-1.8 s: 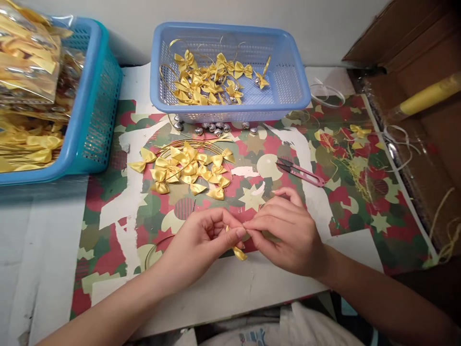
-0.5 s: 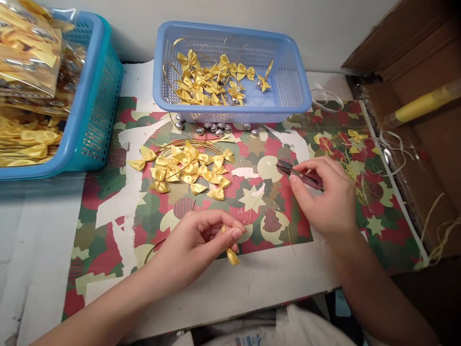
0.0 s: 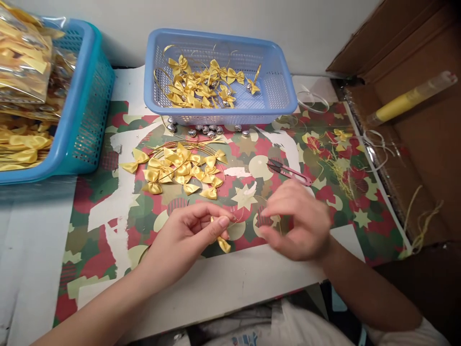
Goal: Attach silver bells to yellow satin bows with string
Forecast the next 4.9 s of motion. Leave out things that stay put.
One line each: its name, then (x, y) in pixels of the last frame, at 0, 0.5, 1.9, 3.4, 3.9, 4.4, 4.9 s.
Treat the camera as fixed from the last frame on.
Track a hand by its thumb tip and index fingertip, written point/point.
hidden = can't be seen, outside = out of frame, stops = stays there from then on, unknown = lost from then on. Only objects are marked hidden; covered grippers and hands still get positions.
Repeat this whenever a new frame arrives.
yellow satin bow: (222, 241) (233, 230) (206, 125) (220, 180) (220, 175) (207, 167) (210, 173)
thin gold string: hidden hidden hidden (282, 152) (280, 146) (265, 142) (277, 144)
left hand: (233, 218)/(230, 231) (220, 207)/(229, 201) (209, 123)/(192, 146) (223, 181)/(234, 182) (232, 173)/(231, 180) (222, 157)/(222, 164) (226, 165)/(225, 173)
right hand: (257, 224)/(264, 221) (243, 232)/(253, 245) (186, 175)/(191, 184) unknown

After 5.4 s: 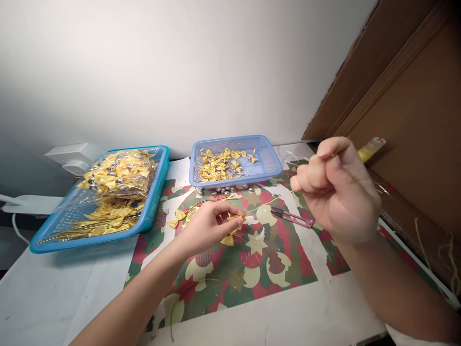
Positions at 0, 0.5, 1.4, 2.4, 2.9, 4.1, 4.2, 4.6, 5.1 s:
yellow satin bow: (233, 222) (238, 224) (230, 223) (228, 217) (234, 202) (218, 199) (221, 200) (231, 211) (241, 218)
thin gold string: (265, 204) (273, 211) (244, 213) (242, 210) (244, 191) hidden hidden hidden (262, 233)
left hand: (244, 219)/(244, 223) (247, 223)/(245, 224) (235, 214)/(238, 218) (239, 212)/(238, 221) (237, 206)/(238, 211) (218, 199)/(218, 196) (217, 199)/(220, 199) (227, 209)/(231, 211) (241, 221)/(232, 221)
right hand: (329, 153)/(323, 165) (331, 161)/(340, 193) (244, 229)/(271, 217) (245, 205)/(272, 210) (246, 199)/(248, 190) (287, 267)/(283, 279) (286, 280)/(280, 287) (273, 244)/(268, 260) (278, 238)/(278, 253)

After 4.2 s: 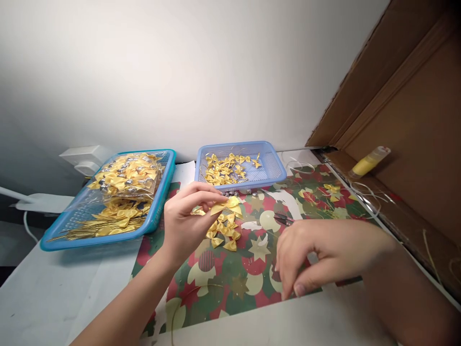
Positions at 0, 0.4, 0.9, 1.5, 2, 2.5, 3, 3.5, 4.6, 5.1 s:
yellow satin bow: (227, 205) (236, 215) (246, 224) (243, 216) (247, 233) (246, 218) (238, 212) (242, 212) (235, 231) (234, 230)
pink thread snips: (283, 219) (283, 219) (283, 219) (283, 219) (283, 219) (283, 219) (283, 219) hidden (289, 222) (278, 204)
thin gold string: hidden hidden (267, 239) (298, 217) (299, 206) (291, 197) (297, 199) hidden (236, 268) (236, 265)
left hand: (223, 204)/(226, 204) (233, 214)/(236, 215) (246, 226)/(237, 226) (243, 224)/(246, 212) (250, 232)/(256, 234) (244, 214)/(247, 204) (235, 209)/(231, 213) (239, 209)/(240, 201) (215, 228)/(225, 238) (215, 227)/(221, 237)
right hand: (291, 288)/(285, 295) (278, 251)/(273, 266) (284, 244)/(283, 259) (426, 173)/(413, 219) (378, 148)/(367, 170) (349, 143)/(345, 159) (397, 145)/(391, 167) (248, 213)/(253, 216) (301, 236)/(296, 226) (274, 205)/(281, 215)

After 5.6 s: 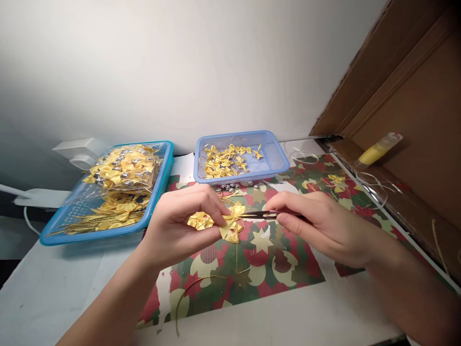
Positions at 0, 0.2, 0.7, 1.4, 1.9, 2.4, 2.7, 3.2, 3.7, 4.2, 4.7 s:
yellow satin bow: (233, 224) (232, 224) (233, 224) (233, 225) (232, 225) (232, 225) (232, 225) (239, 230) stops
pink thread snips: (265, 215) (265, 215) (265, 216) (262, 218) (261, 217) (260, 214) (261, 212) (266, 218) (308, 172) (270, 215) (266, 219)
thin gold string: (237, 259) (237, 260) (236, 260) (236, 259) (235, 260) (235, 260) (235, 260) (241, 261) (270, 201) hidden hidden
left hand: (216, 220)/(219, 230) (216, 220)/(218, 231) (220, 220)/(221, 233) (225, 220)/(223, 229) (228, 221)/(222, 230) (227, 221)/(220, 228) (228, 222)/(220, 229) (233, 231)/(223, 237) (233, 232)/(223, 236) (232, 228)/(223, 234) (229, 231)/(226, 238)
right hand: (280, 215)/(268, 221) (280, 215)/(268, 220) (277, 217)/(266, 223) (271, 218)/(259, 222) (268, 218)/(261, 221) (269, 216)/(262, 221) (272, 212)/(266, 217) (247, 243)/(257, 241) (284, 186)/(287, 192) (276, 204)/(291, 234) (267, 211)/(297, 234)

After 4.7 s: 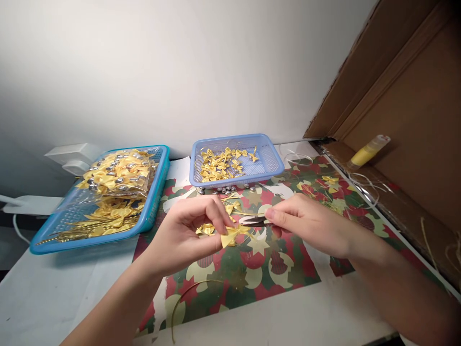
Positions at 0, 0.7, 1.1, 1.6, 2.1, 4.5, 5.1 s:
yellow satin bow: (234, 234) (236, 235) (222, 202) (217, 202) (183, 173) hidden (268, 311)
pink thread snips: (261, 221) (252, 213) (259, 212) (245, 227) (261, 212) (268, 213) (268, 213)
thin gold string: hidden hidden hidden hidden hidden (318, 202) (258, 235)
left hand: (224, 234)/(220, 241) (223, 237)/(221, 244) (221, 203)/(213, 200) (218, 202)/(212, 205) (183, 177)/(178, 179) unknown
right hand: (261, 213)/(291, 236) (250, 204)/(273, 224) (260, 216)/(270, 218) (235, 239)/(235, 227) (259, 214)/(252, 212) (328, 214)/(312, 192) (264, 240)/(254, 222)

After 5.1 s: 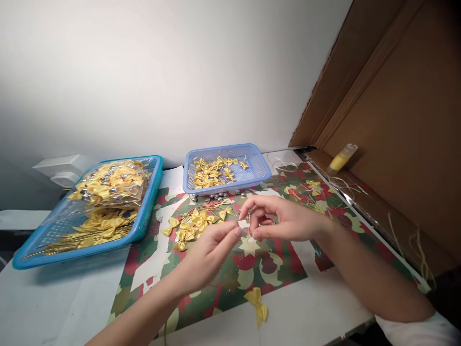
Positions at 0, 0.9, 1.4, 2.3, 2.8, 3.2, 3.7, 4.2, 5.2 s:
yellow satin bow: (256, 306) (256, 306) (260, 309) (246, 223) (268, 193) (308, 186) stops
thin gold string: (247, 234) (238, 208) hidden hidden hidden hidden (250, 256) (231, 256) (243, 286)
left hand: (241, 227)/(230, 251) (217, 216)/(194, 246) (257, 294)/(258, 295) (239, 228)/(234, 236) (272, 197)/(262, 202) (314, 177)/(309, 166) (246, 255)/(234, 278) (210, 250)/(225, 242) (236, 273)/(237, 281)
right hand: (252, 237)/(243, 222) (273, 202)/(273, 196) (277, 198)/(271, 194) (255, 222)/(246, 218) (249, 268)/(241, 272) (256, 248)/(253, 243) (259, 257)/(260, 251) (245, 252)/(246, 250) (237, 268)/(241, 268)

